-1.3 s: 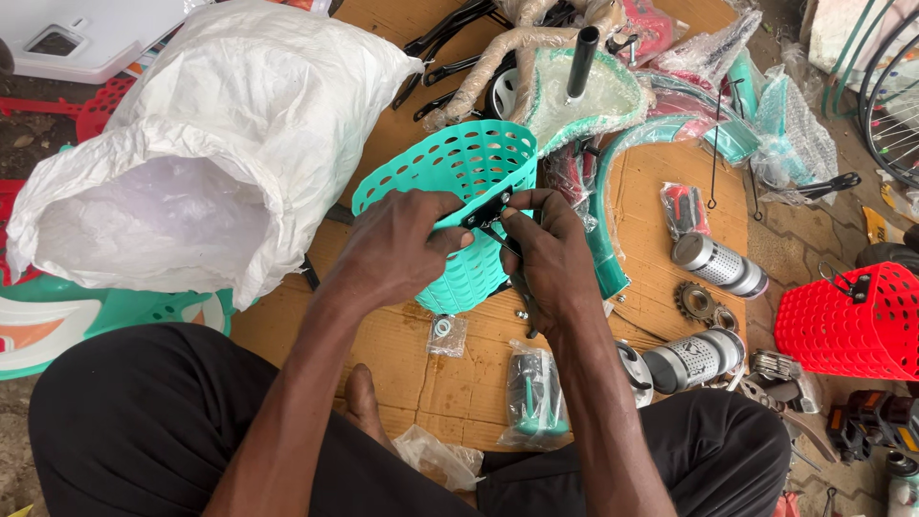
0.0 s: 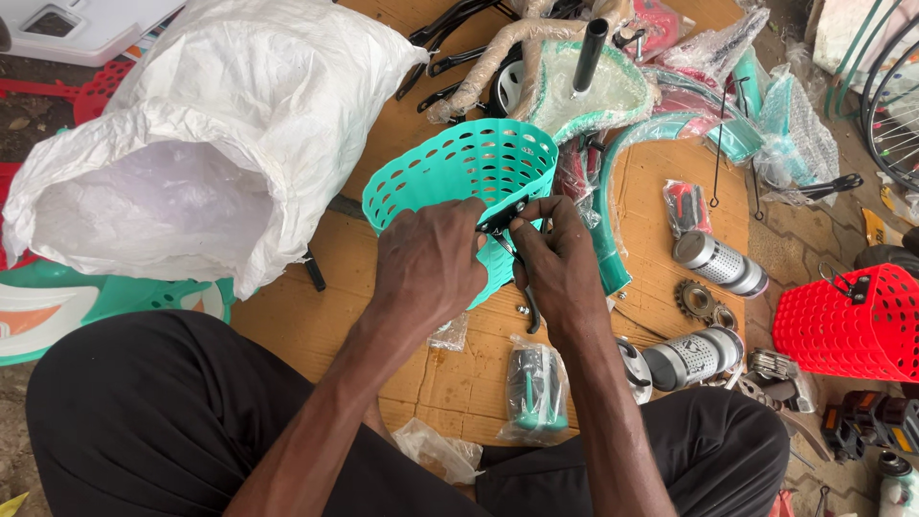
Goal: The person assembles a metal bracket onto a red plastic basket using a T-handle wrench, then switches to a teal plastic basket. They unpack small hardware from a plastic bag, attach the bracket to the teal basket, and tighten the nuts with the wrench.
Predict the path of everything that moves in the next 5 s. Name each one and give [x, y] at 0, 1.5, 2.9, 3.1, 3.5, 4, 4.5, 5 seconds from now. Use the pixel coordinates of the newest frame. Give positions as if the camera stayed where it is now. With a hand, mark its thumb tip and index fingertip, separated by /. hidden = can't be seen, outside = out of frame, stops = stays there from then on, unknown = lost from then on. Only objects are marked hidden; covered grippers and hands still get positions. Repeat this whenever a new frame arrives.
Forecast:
teal plastic basket: [462, 187] [506, 175] stops
black metal basket bracket: [504, 220] [469, 261] [479, 258] [481, 261] [488, 264] stops
left hand: [475, 245]/[470, 229] [435, 235]/[455, 220] [446, 213]/[459, 181] [449, 215]/[462, 183] [444, 218]/[461, 189] [450, 220]/[465, 185] [446, 227]/[458, 204] [448, 236]/[468, 218]
right hand: [515, 223]/[521, 219] [478, 230]/[471, 226] [478, 222]/[467, 225] [481, 226]/[468, 229] [481, 225]/[467, 228] [480, 229]/[463, 224] [474, 219]/[480, 230] [495, 253]/[475, 226]

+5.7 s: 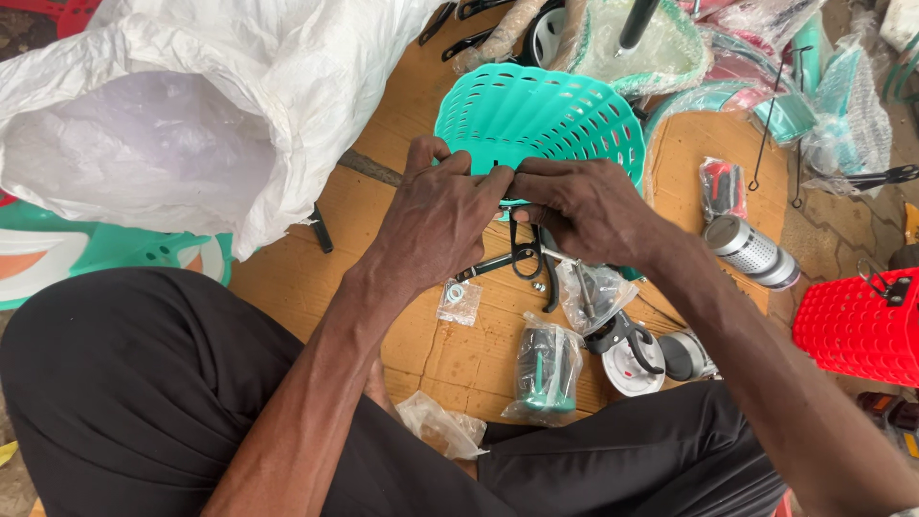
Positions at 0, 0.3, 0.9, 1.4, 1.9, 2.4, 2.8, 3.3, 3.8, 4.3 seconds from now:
teal plastic basket: [540, 134] [539, 135] [530, 122] [455, 101] [450, 94] [454, 95] [464, 97] [467, 89] [457, 87] [446, 98]
black metal basket bracket: [524, 234] [528, 237] [527, 227] [522, 153] [517, 155] [514, 145] [518, 161] [518, 158] [518, 132] [504, 111]
small silver nut: hidden hidden hidden hidden [547, 150] [523, 147] [518, 166] [505, 166] hidden hidden
left hand: [472, 222]/[500, 172] [479, 230]/[507, 171] [475, 207]/[491, 194] [483, 178]/[472, 168] [497, 180]/[481, 181] [495, 178]/[475, 174] [496, 179]/[481, 175] [501, 174]/[483, 172] [494, 170]/[476, 173] [464, 132]/[452, 144]
right hand: [519, 218]/[499, 192] [523, 218]/[507, 197] [525, 206]/[510, 182] [637, 181]/[640, 146] [540, 163]/[547, 148] [523, 157]/[527, 143] [531, 171]/[532, 156] [512, 171]/[522, 160] [507, 177]/[511, 153] [615, 211]/[609, 205]

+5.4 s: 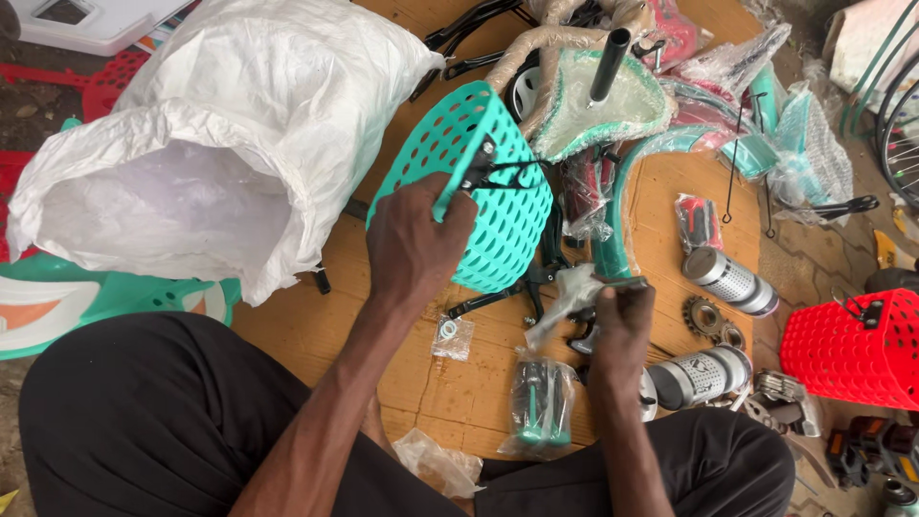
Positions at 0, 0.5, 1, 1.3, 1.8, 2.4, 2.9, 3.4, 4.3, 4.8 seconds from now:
teal plastic basket: [467, 187] [466, 182] [466, 180] [462, 177] [458, 177] [452, 141] [455, 142] [450, 154] [462, 158] [461, 158]
black metal basket bracket: [492, 168] [527, 208] [523, 206] [516, 203] [504, 188] [402, 109] [416, 111] [483, 154] [520, 195] [519, 187]
Y-shaped socket wrench: [609, 284] [651, 308] [680, 248] [570, 228] [560, 229] [532, 340] [538, 389] [480, 368] stops
clear plastic bag: [569, 299] [525, 291] [525, 291] [525, 291] [525, 291] [517, 291] [526, 375] [431, 384] stops
left hand: [461, 196]/[451, 218] [489, 223]/[477, 216] [489, 226]/[478, 219] [493, 222]/[481, 215] [472, 207]/[460, 212] [386, 152]/[397, 182] [391, 154]/[397, 187] [453, 184]/[449, 188] [495, 222]/[485, 219] [500, 223]/[485, 227]
right hand: [607, 290]/[605, 288] [640, 299]/[636, 287] [660, 241]/[661, 219] [564, 237]/[561, 230] [596, 241]/[596, 237] [540, 292]/[565, 280] [561, 363]/[550, 346] [523, 258]/[532, 257] [518, 217]/[524, 200] [514, 221]/[515, 210]

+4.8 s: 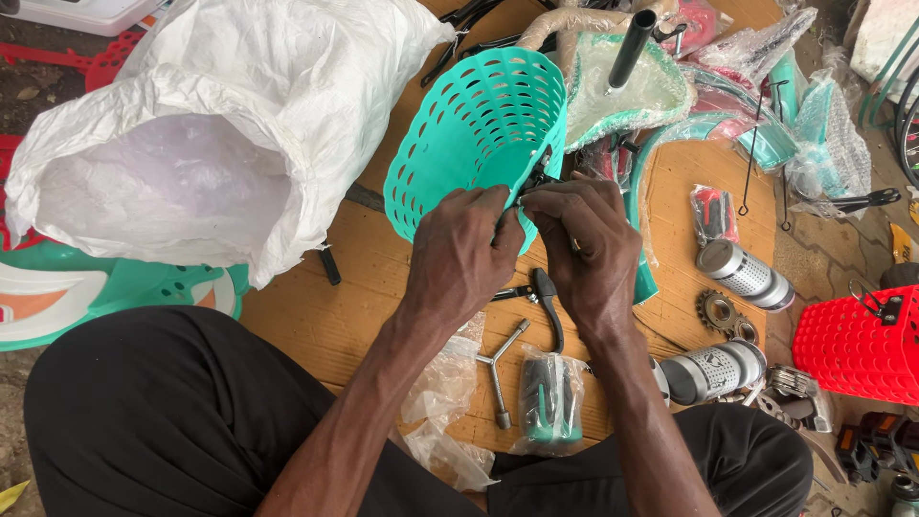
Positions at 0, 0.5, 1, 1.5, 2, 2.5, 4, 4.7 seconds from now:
teal plastic basket: [477, 144] [481, 148] [484, 149] [484, 150] [483, 151] [490, 156] [470, 149] [482, 175]
black metal basket bracket: [537, 175] [542, 179] [545, 180] [548, 188] [543, 185] [553, 190] [543, 186] [498, 222]
left hand: [516, 213]/[499, 216] [519, 218]/[505, 219] [519, 221]/[505, 225] [525, 224]/[512, 223] [520, 224]/[507, 226] [527, 233]/[514, 231] [522, 211]/[508, 210] [493, 232]/[493, 223]
right hand: [531, 211]/[533, 199] [534, 214]/[537, 200] [534, 214]/[539, 203] [539, 220]/[548, 207] [532, 222]/[536, 208] [548, 227]/[543, 216] [571, 198]/[583, 171] [527, 224]/[530, 187]

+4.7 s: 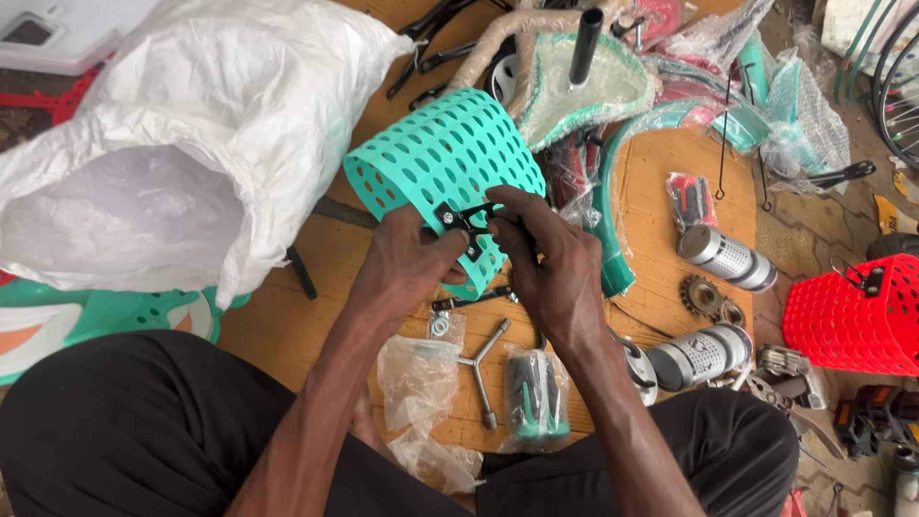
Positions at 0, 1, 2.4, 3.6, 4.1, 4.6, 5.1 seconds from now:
teal plastic basket: [445, 180] [420, 162] [421, 159] stops
black metal basket bracket: [465, 224] [444, 190] [453, 198] [459, 202] stops
left hand: [462, 234]/[463, 225] [446, 201]/[448, 196] [454, 211]/[460, 209] stops
right hand: [491, 224]/[491, 188] [493, 275]/[498, 267] [474, 229]/[479, 215] [476, 238]/[479, 221] stops

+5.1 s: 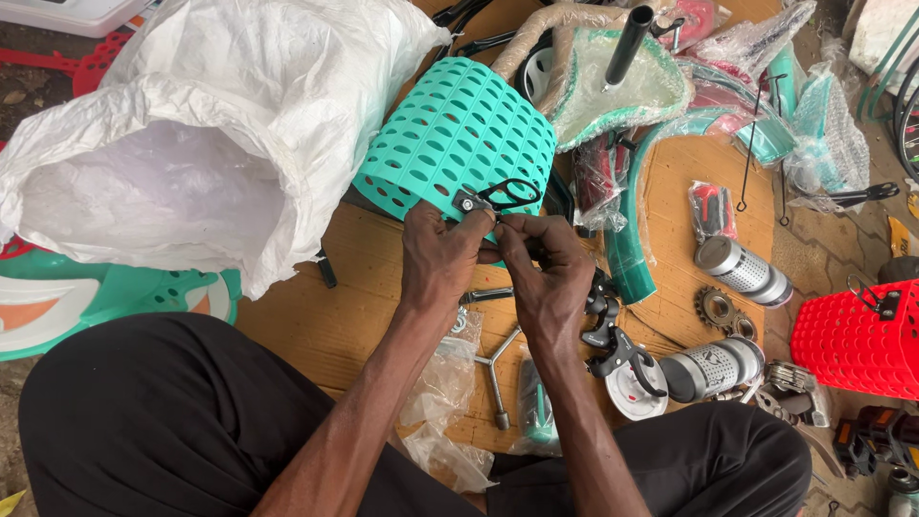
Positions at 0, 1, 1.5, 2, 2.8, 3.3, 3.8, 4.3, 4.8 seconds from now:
teal plastic basket: [457, 148] [456, 149] [461, 149] [460, 138] [467, 146] [468, 149] [469, 151] [468, 150] [480, 157]
black metal basket bracket: [490, 201] [481, 204] [496, 196] [499, 199] [510, 212] [516, 217] [513, 225] [513, 220] [518, 226]
Y-shaped socket wrench: [490, 360] [490, 360] [494, 361] [487, 354] [629, 261] [584, 253] [584, 259] [586, 265] [592, 268]
small silver nut: [497, 220] [502, 219] [504, 219] [504, 219] [511, 233] hidden hidden hidden hidden
left hand: [487, 212]/[492, 202] [480, 211]/[486, 203] [492, 205]/[493, 200] [494, 205]/[491, 198] [506, 219]/[499, 205] [504, 225]/[498, 218] [506, 230]/[496, 219] stops
right hand: [503, 232]/[507, 225] [494, 228]/[501, 226] [487, 372]/[494, 354] [493, 395]/[483, 357] [622, 273]/[620, 260] [578, 264]/[572, 239] [587, 252]/[604, 247] [588, 275]/[586, 261] [586, 262]/[620, 234]

